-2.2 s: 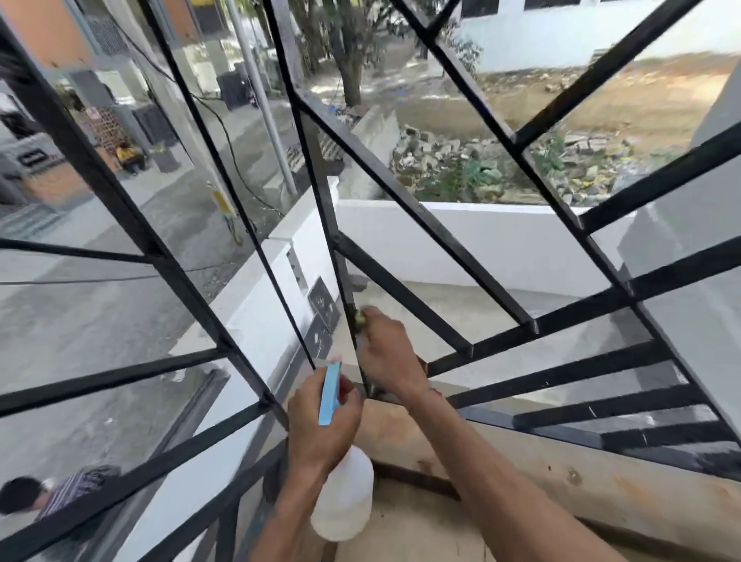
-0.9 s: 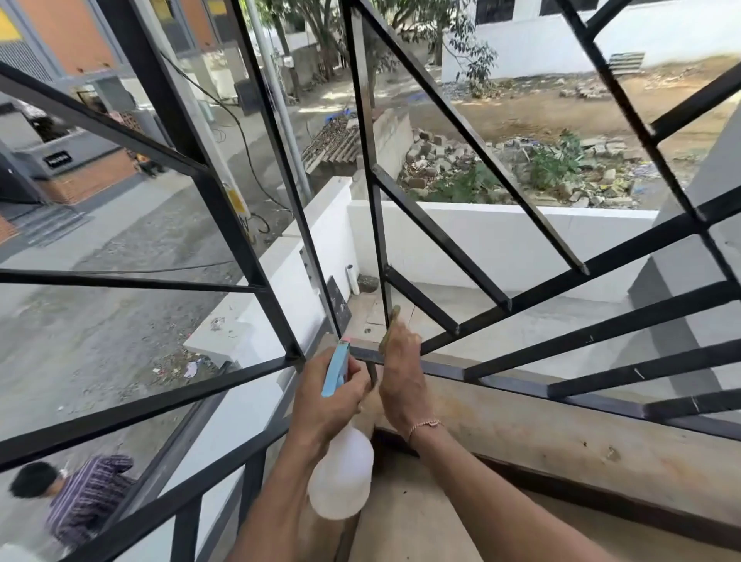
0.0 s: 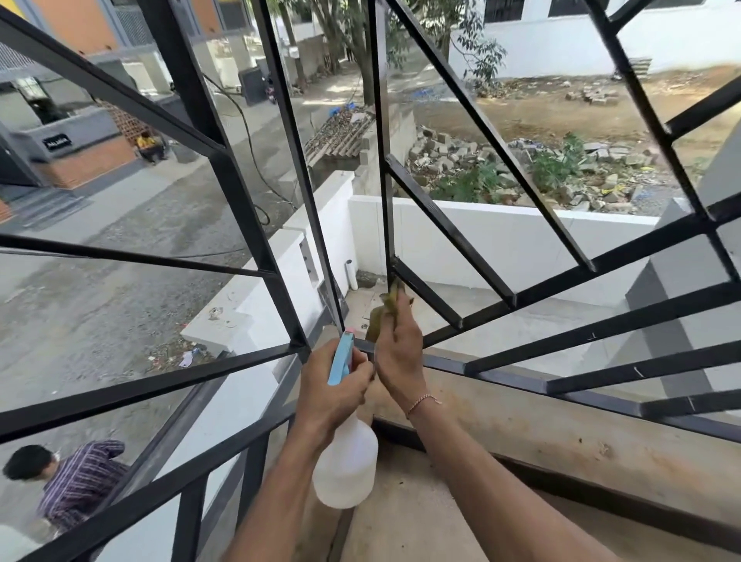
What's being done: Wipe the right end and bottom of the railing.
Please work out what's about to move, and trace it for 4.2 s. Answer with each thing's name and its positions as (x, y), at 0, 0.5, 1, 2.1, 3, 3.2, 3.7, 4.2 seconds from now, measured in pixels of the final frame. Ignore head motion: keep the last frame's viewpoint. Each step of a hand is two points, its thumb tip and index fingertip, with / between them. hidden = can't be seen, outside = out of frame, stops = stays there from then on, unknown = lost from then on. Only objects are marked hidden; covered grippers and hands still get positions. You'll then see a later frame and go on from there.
white spray bottle with blue trigger head: (345, 452) (347, 452) (330, 457) (324, 501) (319, 512) (313, 516) (320, 507) (317, 513)
olive-yellow cleaning cloth: (382, 313) (412, 364) (385, 353) (363, 340) (324, 355) (329, 359) (356, 369) (341, 381)
left hand: (366, 366)/(365, 363) (367, 367)/(366, 368) (354, 366)/(353, 367) (341, 409)/(340, 400) (336, 411)/(334, 402) (334, 417)/(332, 402) (339, 416)/(338, 409) (336, 420)/(336, 414)
right hand: (390, 312)/(385, 291) (410, 374)/(405, 359) (380, 369)/(386, 349) (363, 357)/(373, 330) (323, 381)/(311, 368) (343, 393)/(314, 370) (343, 389)/(345, 377) (332, 401)/(336, 375)

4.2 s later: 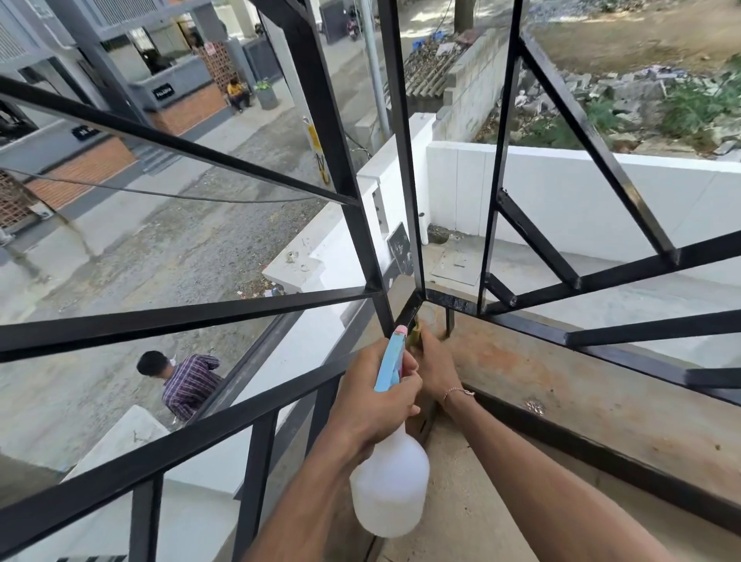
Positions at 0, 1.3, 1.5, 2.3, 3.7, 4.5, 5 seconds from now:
white spray bottle with blue trigger head: (390, 469) (398, 479) (397, 483) (453, 457) (441, 459) (548, 474) (558, 465)
olive-yellow cleaning cloth: (416, 335) (448, 318) (448, 319) (579, 360) (509, 324) outside outside
left hand: (415, 377)/(416, 370) (425, 379)/(428, 364) (427, 383)/(429, 368) (494, 374)/(496, 365) (484, 377)/(487, 371) (614, 400)/(617, 389) (621, 392)/(626, 382)
right hand: (405, 354)/(410, 328) (442, 315)/(447, 326) (442, 317)/(446, 323) (587, 347)/(586, 334) (498, 347)/(497, 305) outside outside

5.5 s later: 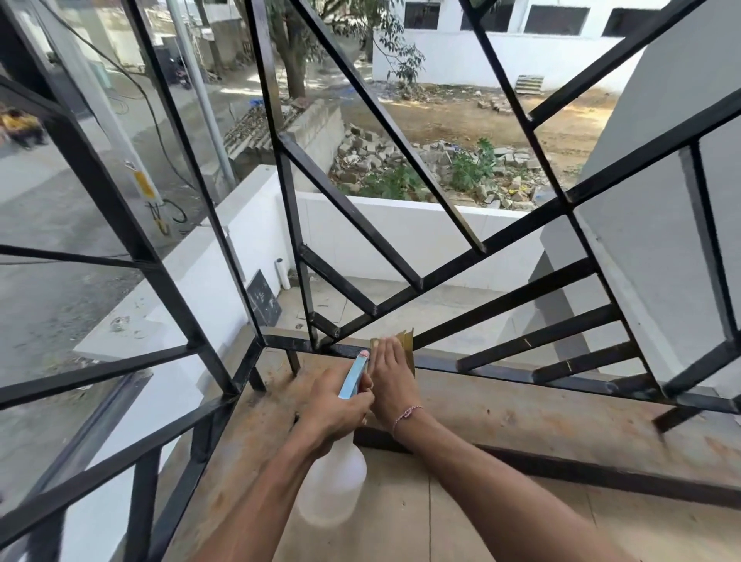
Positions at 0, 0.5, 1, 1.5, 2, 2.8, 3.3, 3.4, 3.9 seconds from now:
white spray bottle with blue trigger head: (333, 473) (365, 458) (391, 465) (364, 499) (408, 505) (483, 477) (505, 483) (500, 487) (458, 480)
olive-yellow cleaning cloth: (399, 345) (461, 317) (542, 282) (493, 331) (560, 369) (569, 431) (571, 429) (574, 422) (567, 307)
left hand: (363, 397)/(366, 388) (392, 380)/(394, 371) (420, 387)/(421, 368) (407, 424)/(395, 432) (451, 433)/(433, 441) (535, 406)/(521, 407) (563, 413)/(546, 414) (553, 406)/(539, 411) (495, 397)/(492, 396)
right hand: (371, 369)/(373, 329) (445, 347)/(426, 314) (563, 298)/(546, 260) (525, 364)/(492, 320) (623, 398)/(565, 358) (595, 454)/(572, 433) (588, 447)/(573, 440) (584, 432)/(572, 425) (599, 329)/(578, 291)

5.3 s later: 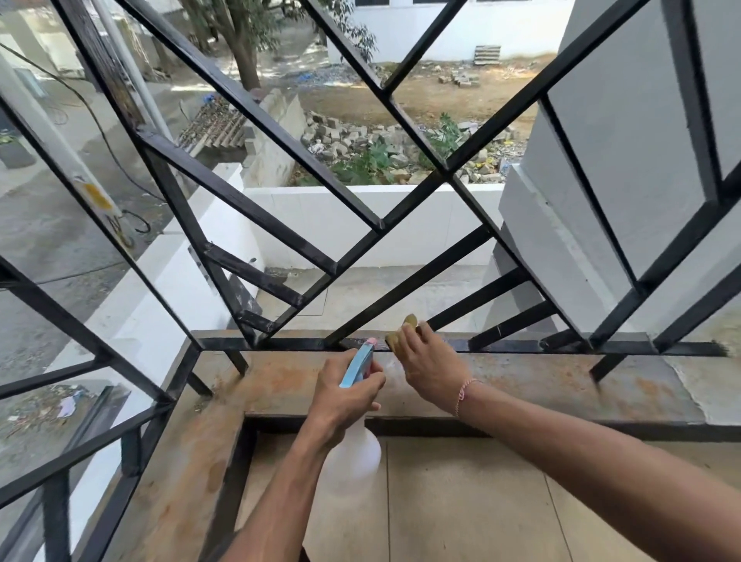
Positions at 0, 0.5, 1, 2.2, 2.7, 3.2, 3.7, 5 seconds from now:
white spray bottle with blue trigger head: (351, 452) (372, 455) (352, 451) (413, 448) (396, 445) (411, 449) (450, 460) (448, 460)
olive-yellow cleaning cloth: (402, 334) (500, 271) (388, 341) (524, 312) (438, 335) (487, 353) (544, 356) (490, 342)
left hand: (380, 373)/(381, 371) (401, 375)/(401, 374) (377, 360)/(376, 348) (445, 372)/(443, 370) (428, 363)/(424, 360) (443, 371)/(444, 367) (488, 385)/(487, 385) (485, 384)/(486, 384)
right hand: (407, 360)/(394, 324) (486, 319)/(480, 273) (361, 382)/(350, 333) (540, 349)/(523, 305) (426, 372)/(406, 327) (514, 386)/(472, 360) (582, 391)/(537, 347) (498, 368)/(479, 330)

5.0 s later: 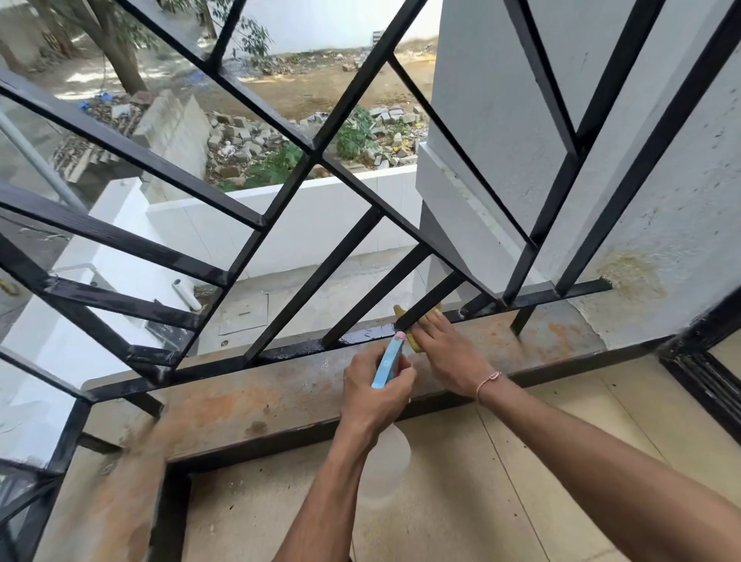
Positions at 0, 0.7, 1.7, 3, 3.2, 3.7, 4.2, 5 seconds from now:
white spray bottle with blue trigger head: (384, 454) (396, 454) (479, 394) (506, 369) (516, 382) (525, 400) (575, 383) (654, 258)
olive-yellow cleaning cloth: (415, 322) (445, 317) (528, 273) (559, 217) (563, 217) (599, 238) (628, 242) (626, 205)
left hand: (409, 367)/(410, 367) (423, 367)/(420, 363) (436, 286)/(443, 283) (491, 251)/(472, 263) (494, 260)/(483, 268) (527, 285)/(511, 298) (568, 278)/(559, 286) (571, 155)/(557, 167)
right hand: (427, 345)/(402, 312) (454, 347)/(441, 306) (545, 273)/(535, 283) (570, 213)/(546, 216) (574, 213)/(554, 221) (610, 228)/(580, 232) (638, 239)/(609, 240) (637, 203)/(627, 216)

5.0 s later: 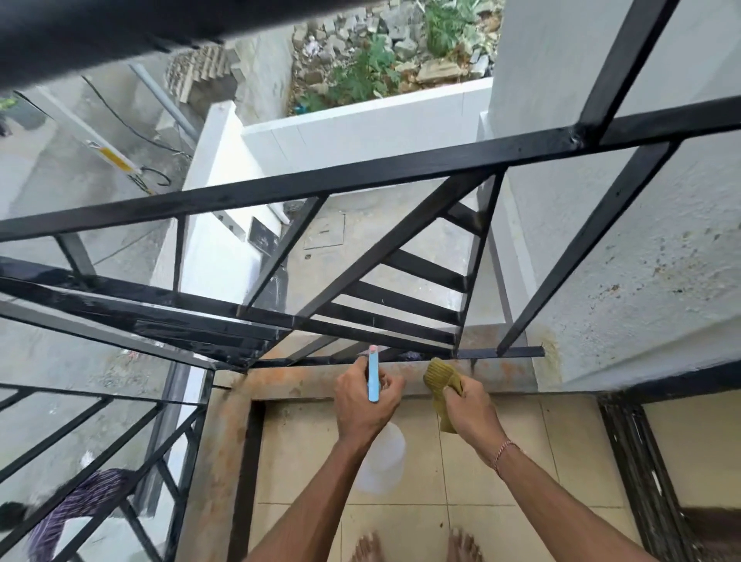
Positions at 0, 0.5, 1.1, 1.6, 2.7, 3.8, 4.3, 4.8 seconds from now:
white spray bottle with blue trigger head: (381, 452) (405, 466) (417, 444) (401, 444) (425, 456) (413, 459) (402, 474) (349, 435)
olive-yellow cleaning cloth: (442, 386) (469, 386) (483, 394) (466, 395) (478, 359) (541, 314) (586, 256) (475, 149)
left hand: (397, 373)/(387, 380) (435, 390)/(425, 397) (416, 360)/(406, 367) (416, 356)/(403, 364) (453, 346)/(434, 353) (490, 321)/(452, 327) (494, 304)/(457, 316) (390, 272)/(373, 272)
right hand: (448, 386)/(439, 393) (478, 389)/(461, 383) (490, 398)/(477, 401) (475, 398)/(460, 398) (484, 367)/(471, 364) (556, 334)/(532, 331) (600, 243)/(586, 227) (463, 230)/(495, 119)

